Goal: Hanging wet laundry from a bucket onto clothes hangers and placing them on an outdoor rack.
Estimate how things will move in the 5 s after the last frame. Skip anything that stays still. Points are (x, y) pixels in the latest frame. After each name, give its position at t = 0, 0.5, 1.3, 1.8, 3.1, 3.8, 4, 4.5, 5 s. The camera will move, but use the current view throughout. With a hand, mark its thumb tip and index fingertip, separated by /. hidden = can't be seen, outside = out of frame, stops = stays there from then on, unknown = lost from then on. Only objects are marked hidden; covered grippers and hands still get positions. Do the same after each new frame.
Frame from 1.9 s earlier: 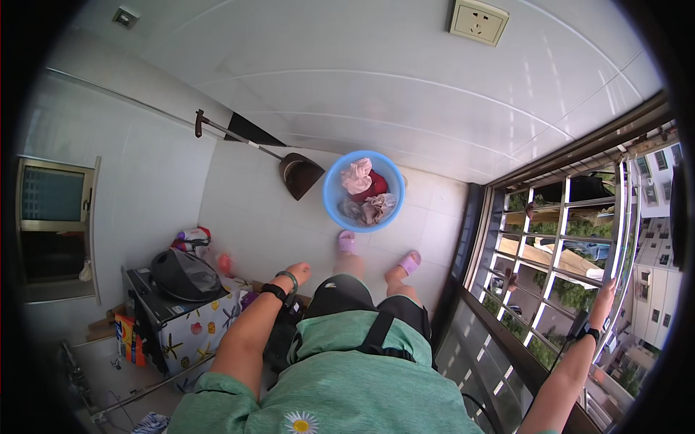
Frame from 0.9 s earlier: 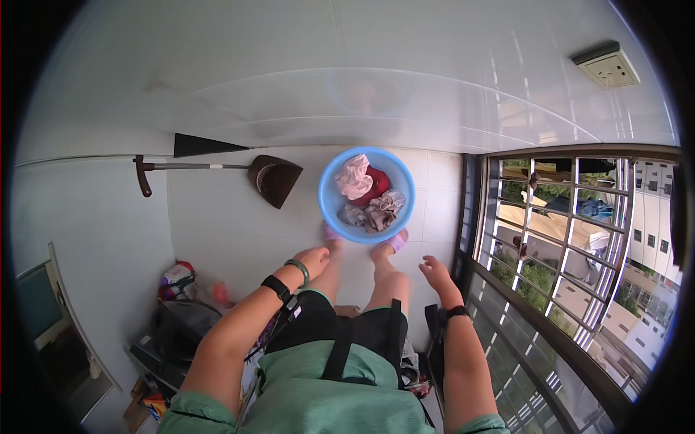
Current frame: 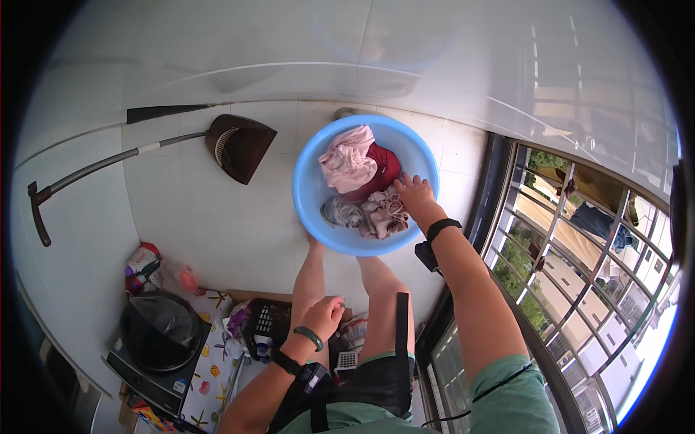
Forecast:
white Hello Kitty shirt: (395, 195) (399, 199) (408, 226) (375, 324) (373, 426) (441, 417) (432, 407) outside outside
left hand: (341, 306)/(340, 299) (342, 298)/(340, 291) (339, 291)/(336, 281) (336, 261)/(410, 263) outside/(445, 363) outside/(494, 421) outside/(478, 399) outside/(489, 372) outside
right hand: (406, 192)/(398, 179) (414, 203)/(410, 187) (422, 236)/(420, 234) (385, 344)/(366, 339) outside/(355, 393) (531, 374)/(465, 346) (519, 373)/(486, 330) outside unknown

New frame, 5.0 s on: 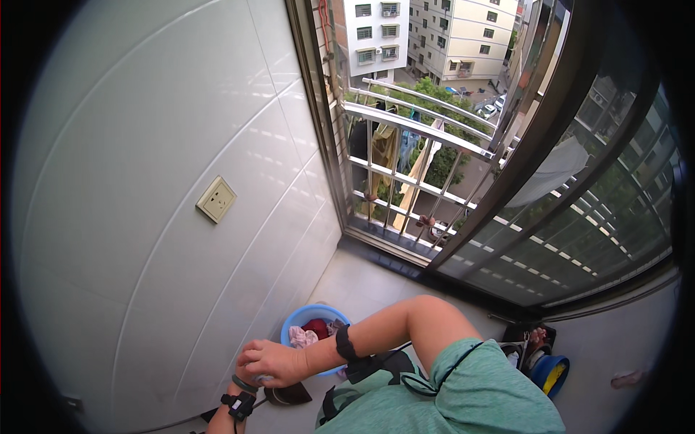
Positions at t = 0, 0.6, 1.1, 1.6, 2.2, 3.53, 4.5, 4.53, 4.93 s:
white Hello Kitty shirt: (262, 375) (263, 362) (271, 354) (281, 352) (278, 344) (397, 329) (475, 278) (476, 278) (525, 299)
left hand: (267, 345)/(272, 342) (272, 340)/(274, 349) (278, 339)/(278, 346) (285, 335)/(285, 341) (271, 323)/(277, 326) (330, 323)/(330, 323) (281, 233)/(281, 217) (283, 231)/(284, 214) (373, 300)/(369, 289)
right hand: (263, 379)/(251, 372) (277, 385)/(271, 385) (283, 385)/(282, 383) (292, 381)/(289, 380) (297, 351)/(280, 336) (459, 315)/(456, 304) (579, 255)/(573, 249) (583, 254)/(578, 248) (578, 253)/(574, 241)

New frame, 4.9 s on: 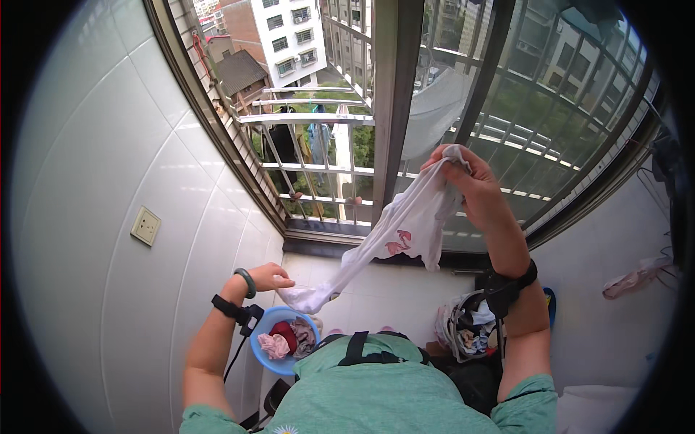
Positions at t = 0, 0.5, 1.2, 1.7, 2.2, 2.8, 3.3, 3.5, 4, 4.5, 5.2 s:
white Hello Kitty shirt: (400, 228) (413, 249) (403, 273) (369, 252) (349, 264) (349, 252) (374, 272) (384, 282) (386, 278) (399, 287) (400, 283)
left hand: (292, 279)/(290, 271) (389, 269)/(395, 247) (344, 269)/(339, 259) (298, 231)/(292, 222) (281, 243)/(277, 243) (278, 222)/(282, 211) (329, 221)/(325, 217) (357, 230)/(355, 225) (387, 235)/(387, 233) (395, 241)/(395, 241) (393, 249)/(393, 249)
right hand: (445, 163)/(436, 153) (434, 188)/(426, 183) (473, 235)/(468, 229) (463, 222)/(464, 217) (425, 223)/(423, 220) (431, 217)/(427, 212) (456, 279)/(454, 273) (510, 294)/(509, 290) unknown

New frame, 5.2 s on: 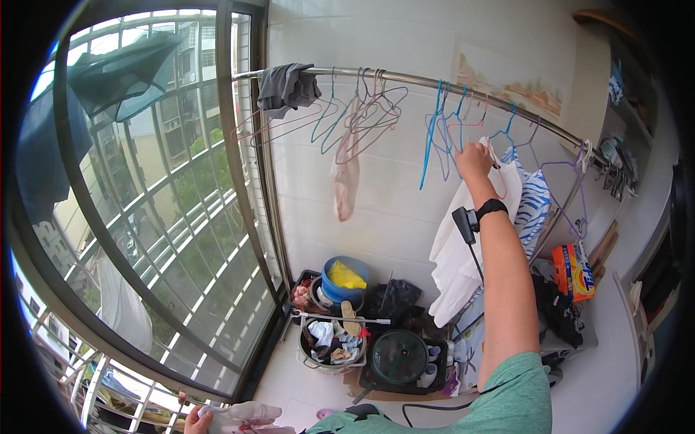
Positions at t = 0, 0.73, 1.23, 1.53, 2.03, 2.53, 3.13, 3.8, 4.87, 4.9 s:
white Hello Kitty shirt: (241, 418) (242, 425) (225, 424) (222, 429) (205, 430) (195, 433) outside outside outside outside
blue wire clothes hanger: (456, 132) (465, 147) (373, 274) (254, 341) (161, 367) (155, 383) (197, 411) outside (170, 425) (171, 425)
left hand: (207, 411)/(209, 411) (211, 410)/(211, 405) (214, 417)/(219, 407) outside/(210, 433) outside outside outside outside outside outside
right hand: (461, 151)/(466, 149) (462, 187)/(465, 181) (403, 257)/(398, 243) (290, 319)/(281, 315) (193, 348)/(181, 342) (187, 365)/(178, 361) (212, 394)/(211, 397) (192, 417)/(193, 416) (168, 404)/(170, 404) (169, 404)/(171, 404)

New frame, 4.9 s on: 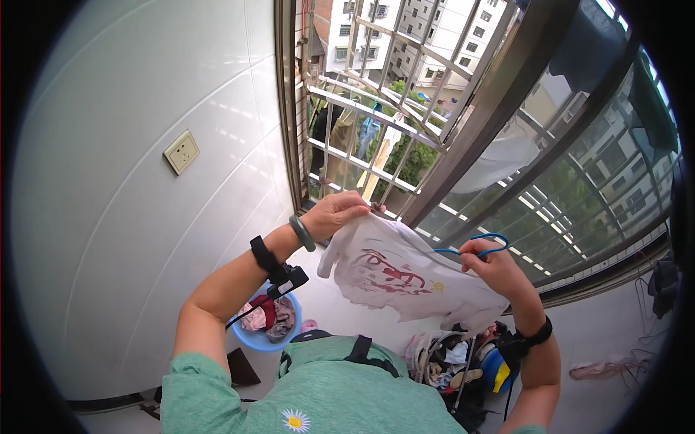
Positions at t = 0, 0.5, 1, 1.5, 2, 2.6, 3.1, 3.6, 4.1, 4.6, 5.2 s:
white Hello Kitty shirt: (391, 275) (401, 284) (417, 276) (388, 253) (396, 248) (371, 248) (375, 246) (372, 246) (350, 240) (374, 247) (377, 284)
blue wire clothes hanger: (447, 256) (431, 250) (434, 232) (378, 192) (351, 159) (339, 162) (327, 163) (320, 165) (300, 162) (268, 166) (356, 234)
left hand: (365, 208)/(367, 212) (382, 241)/(383, 237) (392, 229)/(390, 225) (331, 190)/(329, 193) (308, 167)/(308, 173) (291, 173)/(291, 178) (280, 177)/(281, 180) (275, 178)/(273, 184) (252, 182)/(255, 188) (227, 193)/(228, 198) (302, 236)/(300, 237)
right hand: (467, 254)/(464, 254) (452, 246)/(448, 248) (470, 240)/(473, 212) (467, 262)/(464, 258) (446, 270)/(440, 269) (436, 277)/(428, 276) (447, 273)/(444, 268) (412, 273)/(410, 269) (421, 258)/(416, 255) (514, 247)/(509, 247) (478, 264)/(474, 266)

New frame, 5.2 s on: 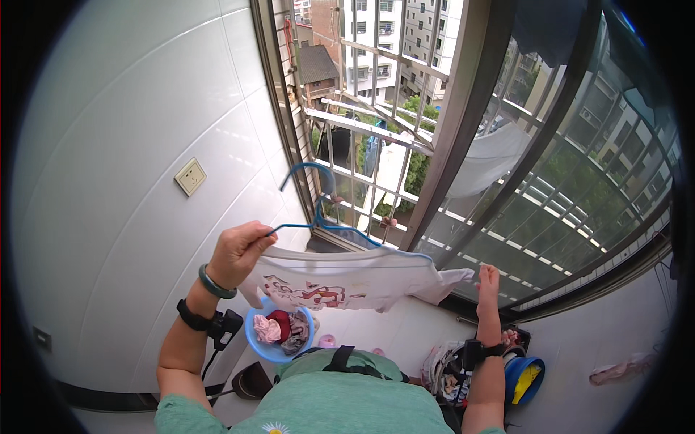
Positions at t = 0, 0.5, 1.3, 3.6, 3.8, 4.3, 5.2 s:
white Hello Kitty shirt: (342, 280) (370, 306) (398, 283) (416, 185) (448, 185) (476, 185) (425, 220)
blue wire clothes hanger: (319, 233) (395, 281) (501, 266) (455, 6) hidden hidden (568, 127)
left hand: (270, 235)/(270, 237) (358, 280)/(354, 275) (335, 256)/(348, 265) (339, 273)/(340, 271) (369, 267)/(374, 266) (377, 263)/(381, 265) (308, 256)/(312, 259)
right hand: (479, 266)/(476, 268) (398, 287)/(404, 274) (526, 257)/(521, 269) outside unknown

